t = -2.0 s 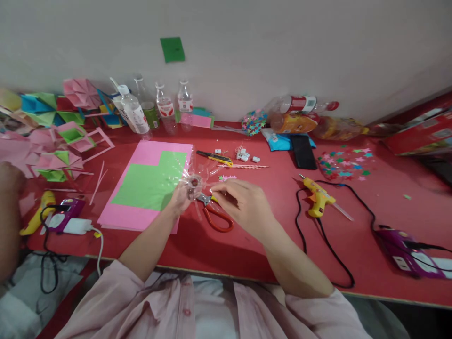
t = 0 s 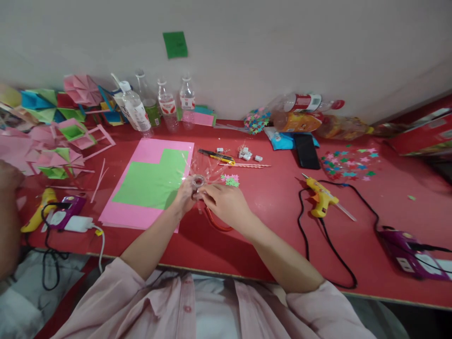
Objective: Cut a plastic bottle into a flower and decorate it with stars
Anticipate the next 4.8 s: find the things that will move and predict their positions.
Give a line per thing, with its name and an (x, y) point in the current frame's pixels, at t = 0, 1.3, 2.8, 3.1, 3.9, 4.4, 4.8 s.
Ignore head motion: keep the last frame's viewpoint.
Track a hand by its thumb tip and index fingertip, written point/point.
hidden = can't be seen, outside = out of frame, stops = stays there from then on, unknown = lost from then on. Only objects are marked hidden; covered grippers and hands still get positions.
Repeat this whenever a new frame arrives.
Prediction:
right hand: (205, 193)/(201, 194) (205, 190)/(203, 190) (215, 189)/(206, 183) (213, 186)/(207, 182) (211, 187)/(210, 189) (206, 186)/(208, 191) (208, 184)/(210, 190)

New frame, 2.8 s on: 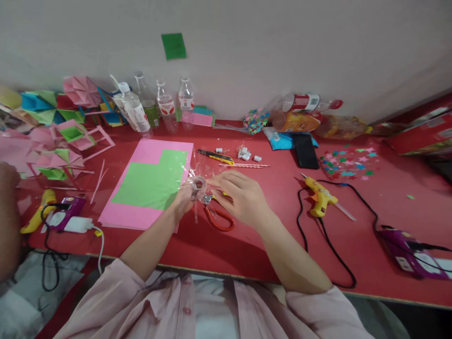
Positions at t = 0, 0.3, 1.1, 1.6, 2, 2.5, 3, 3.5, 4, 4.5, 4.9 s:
right hand: (214, 188)/(205, 183) (212, 186)/(205, 182) (210, 187)/(209, 189) (205, 186)/(207, 191) (207, 184)/(209, 190) (208, 185)/(207, 189) (217, 182)/(214, 180) (213, 189)/(210, 188) (207, 191)/(204, 191) stops

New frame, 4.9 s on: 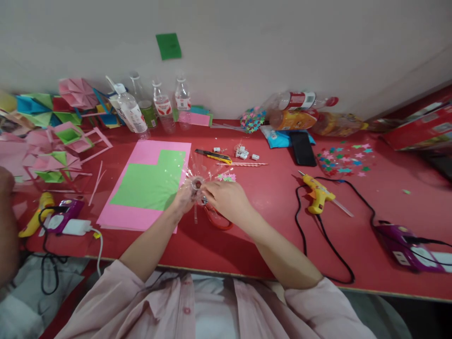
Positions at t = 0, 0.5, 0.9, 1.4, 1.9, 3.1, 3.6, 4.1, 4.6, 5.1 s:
left hand: (204, 182)/(201, 185) (199, 178)/(198, 183) (204, 183)/(202, 183) (201, 178)/(202, 182) (204, 178)/(204, 184) (204, 181)/(199, 184) (204, 171)/(203, 176) (202, 175)/(200, 181) stops
right hand: (206, 189)/(204, 191) (227, 179)/(221, 181) (210, 188)/(210, 191) (202, 187)/(204, 191) (205, 185)/(203, 190) (208, 183)/(201, 175) (206, 173)/(199, 163) (208, 177)/(200, 172) (211, 179)/(201, 173) (209, 179)/(203, 178)

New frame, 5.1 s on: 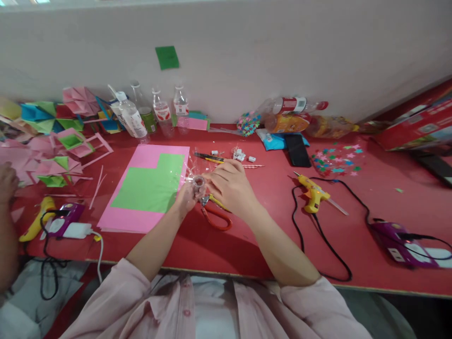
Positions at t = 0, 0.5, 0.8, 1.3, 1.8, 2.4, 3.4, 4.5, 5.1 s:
right hand: (207, 180)/(201, 179) (208, 179)/(200, 175) (209, 182)/(202, 181) (208, 183)/(199, 176) (206, 182)/(200, 179) (206, 185)/(199, 182) (219, 179)/(211, 177) (211, 185)/(207, 182) (218, 179)/(211, 177)

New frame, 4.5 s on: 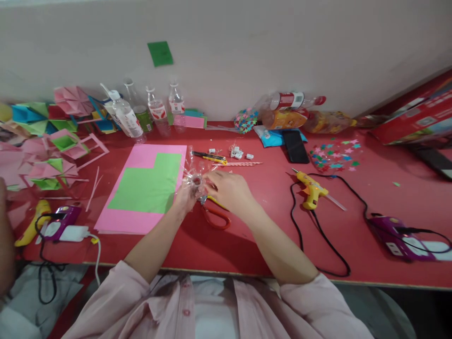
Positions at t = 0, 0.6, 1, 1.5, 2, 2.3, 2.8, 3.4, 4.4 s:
left hand: (203, 178)/(200, 181) (195, 174)/(198, 178) (195, 174)/(198, 177) (200, 175)/(196, 185) (196, 173)/(198, 185) (193, 170)/(194, 183) (197, 174)/(198, 186) (199, 175)/(197, 188) (201, 175)/(198, 189)
right hand: (208, 184)/(204, 181) (214, 178)/(207, 176) (207, 180)/(203, 177) (229, 164)/(222, 164) (214, 176)/(214, 181) (212, 180)/(213, 185) (211, 182)/(209, 185) (203, 182)/(199, 175) (206, 186)/(196, 184)

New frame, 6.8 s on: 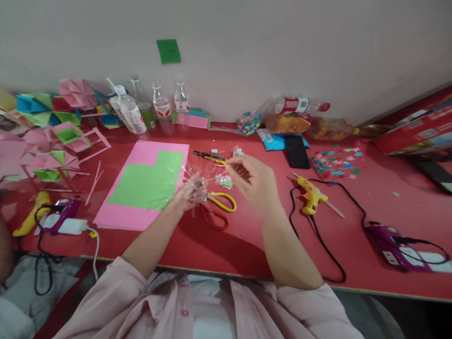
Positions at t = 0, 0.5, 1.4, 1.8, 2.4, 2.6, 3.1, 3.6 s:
clear plastic bottle flower: (198, 184) (186, 173) (179, 180) (189, 182) (207, 193) (213, 194) (210, 198) (209, 197)
red and yellow scissors: (213, 204) (210, 204) (200, 189) (193, 177) (193, 177) (193, 176) (187, 172) (187, 173)
left hand: (200, 172)/(199, 187) (188, 165)/(186, 175) (181, 176)/(179, 180) (189, 181)/(191, 178) (202, 185)/(204, 185) (202, 196)/(203, 189) (186, 192)/(195, 189) (192, 182)/(194, 177)
right hand: (228, 167)/(224, 168) (221, 205)/(220, 200) (197, 197)/(199, 185) (189, 178)/(190, 172) (220, 188)/(216, 187) (226, 192)/(222, 191) (220, 195)/(216, 194) (221, 202)/(219, 197)

